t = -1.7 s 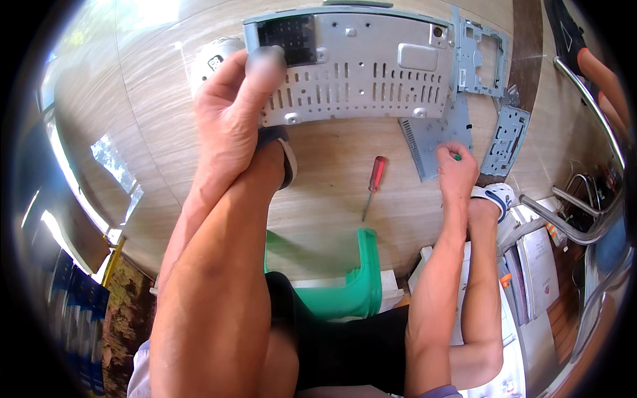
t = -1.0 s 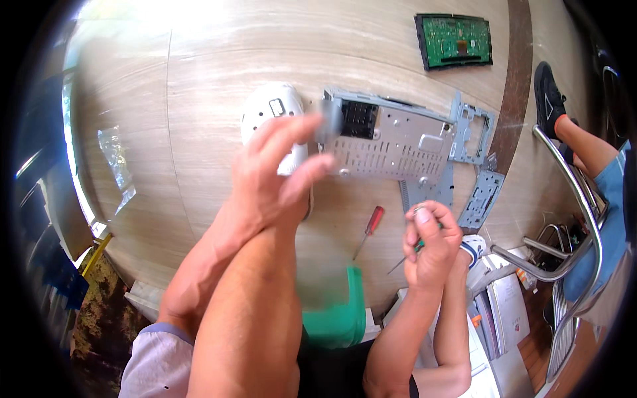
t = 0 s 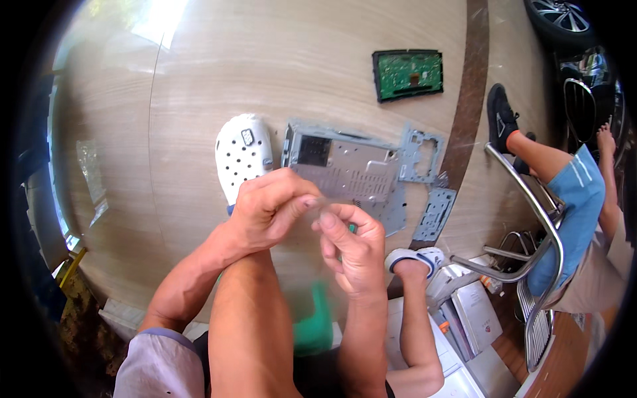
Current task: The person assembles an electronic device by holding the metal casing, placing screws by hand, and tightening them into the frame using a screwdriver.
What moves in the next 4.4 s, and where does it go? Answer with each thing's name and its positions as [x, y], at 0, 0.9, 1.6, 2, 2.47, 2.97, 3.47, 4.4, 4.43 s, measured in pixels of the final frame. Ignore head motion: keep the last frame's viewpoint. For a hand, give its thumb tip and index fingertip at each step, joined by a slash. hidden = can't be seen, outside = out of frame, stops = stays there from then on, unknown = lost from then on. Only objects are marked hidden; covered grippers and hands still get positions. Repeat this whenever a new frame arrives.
silver metal device casing: [343, 164] [337, 163] [337, 162] [337, 164] [334, 162] [332, 164] [321, 157] stops
green-handled screwdriver: [350, 230] [390, 186] [384, 182] [381, 187] [386, 183] [388, 183] [387, 209] [335, 230] [334, 230]
small silver screw: hidden [370, 157] [368, 152] [364, 157] [366, 154] [368, 153] [368, 173] [317, 198] [316, 198]
left hand: [309, 196]/[312, 196] [280, 135]/[288, 142] [282, 136]/[290, 145] [281, 136]/[290, 146] [280, 135]/[289, 144] [280, 134]/[289, 143] [278, 166]/[291, 177] [304, 179]/[307, 205] [304, 179]/[307, 205]
right hand: [325, 215]/[325, 210] [372, 159]/[377, 151] [371, 158]/[375, 151] [367, 162]/[370, 151] [369, 159]/[373, 151] [368, 158]/[375, 150] [358, 189]/[367, 178] [313, 204]/[318, 191] [313, 204]/[318, 192]

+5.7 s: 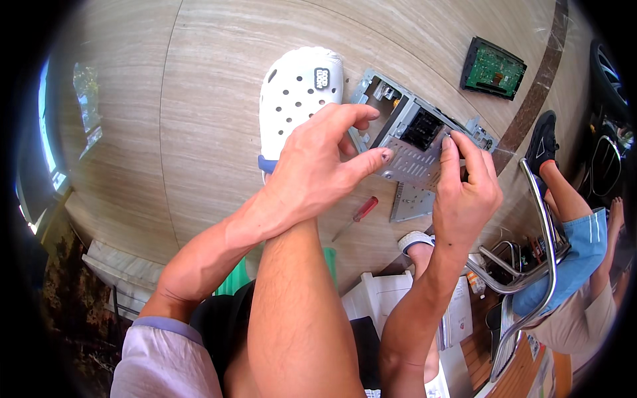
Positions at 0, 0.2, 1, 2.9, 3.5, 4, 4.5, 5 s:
silver metal device casing: [416, 132] [415, 132] [448, 152] hidden hidden [446, 155] stops
green-handled screwdriver: hidden hidden [509, 204] [491, 180] stops
left hand: [380, 155]/[374, 115] [379, 156]/[373, 115] [429, 148]/[452, 105] unknown
right hand: [452, 142]/[457, 132] [450, 144]/[457, 133] [526, 214]/[532, 205] [504, 191]/[515, 184] [504, 192]/[516, 184] [503, 186]/[518, 179] [489, 181]/[522, 162] [492, 173]/[522, 156]

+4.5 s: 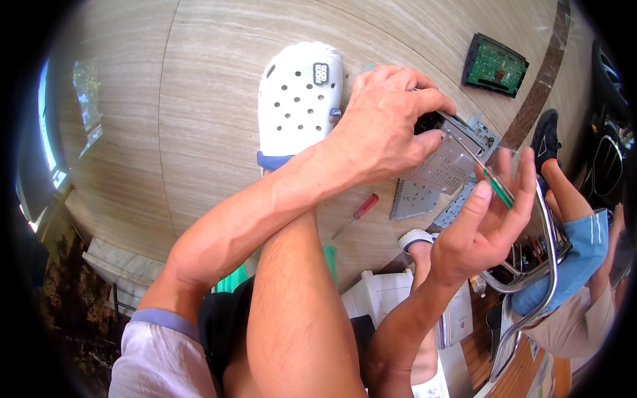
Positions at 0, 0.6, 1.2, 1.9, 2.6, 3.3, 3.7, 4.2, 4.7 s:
green-handled screwdriver: [489, 175] [490, 176] [489, 175] [502, 185] [491, 174] [503, 184] stops
right hand: [491, 179]/[524, 159] [494, 170]/[525, 153] [488, 168]/[517, 154] [496, 165]/[520, 154] [499, 167]/[529, 147] [496, 168]/[525, 146] [494, 165]/[521, 149] [494, 164]/[520, 148] [491, 169]/[511, 153]

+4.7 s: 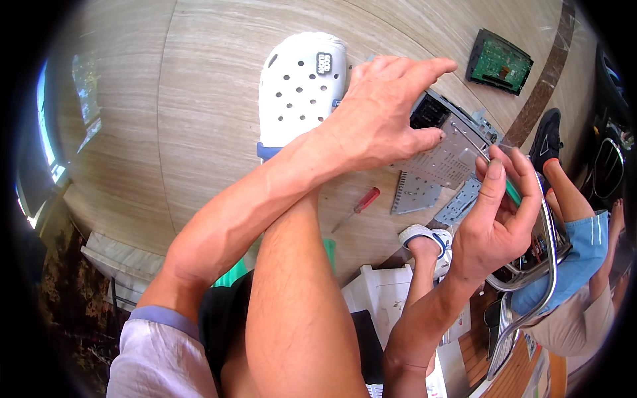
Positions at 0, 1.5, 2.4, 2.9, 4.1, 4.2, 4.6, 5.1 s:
green-handled screwdriver: [505, 180] [493, 167] [508, 176] [506, 174] [507, 180] [504, 177] stops
left hand: [429, 131]/[448, 63] [429, 130]/[442, 80] [430, 131]/[442, 79] [430, 131]/[441, 81] [429, 131]/[439, 83] unknown
right hand: [495, 164]/[515, 149] [495, 167]/[523, 145] [501, 158]/[521, 139] [494, 158]/[503, 156] [508, 179]/[522, 171] [507, 178]/[519, 169] [503, 175]/[514, 168] [503, 174]/[513, 168]

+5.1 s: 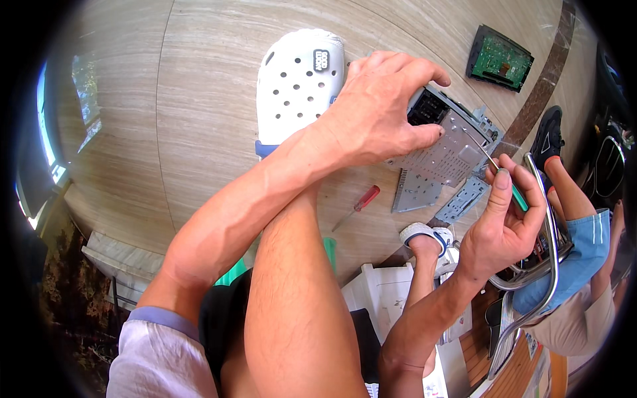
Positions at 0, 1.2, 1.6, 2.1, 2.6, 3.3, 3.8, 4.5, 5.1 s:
green-handled screwdriver: [502, 173] [505, 173] [504, 172] [502, 173] [500, 171] [501, 174] [500, 172] [509, 186] [500, 172]
right hand: [505, 172]/[515, 166] [511, 170]/[534, 158] [508, 170]/[530, 156] [506, 174]/[523, 160] [507, 175]/[520, 161] [508, 172]/[526, 155] [506, 171]/[531, 149] stops

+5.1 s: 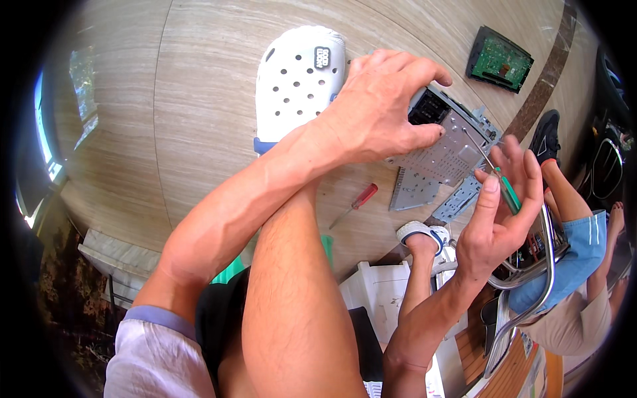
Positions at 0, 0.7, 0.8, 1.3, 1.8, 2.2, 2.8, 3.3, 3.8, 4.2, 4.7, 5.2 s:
silver metal device casing: [446, 136] [447, 137] [447, 137] [446, 137] [438, 133] [437, 133] [438, 136] [408, 119] [400, 107] [410, 116] stops
green-handled screwdriver: [499, 172] [506, 181] [502, 175] [510, 175] [506, 175] [507, 182] [496, 194] [434, 243] [405, 206] [405, 202] [408, 195] [409, 192]
right hand: [499, 174]/[531, 152] [500, 169]/[521, 155] [503, 171]/[528, 151] [503, 158]/[522, 152] [498, 163]/[507, 159] [494, 162]/[504, 162] [490, 187]/[500, 185] [433, 233]/[436, 224] [405, 193]/[408, 189] [406, 190]/[409, 187] [409, 184]/[413, 181] [409, 184]/[411, 182]

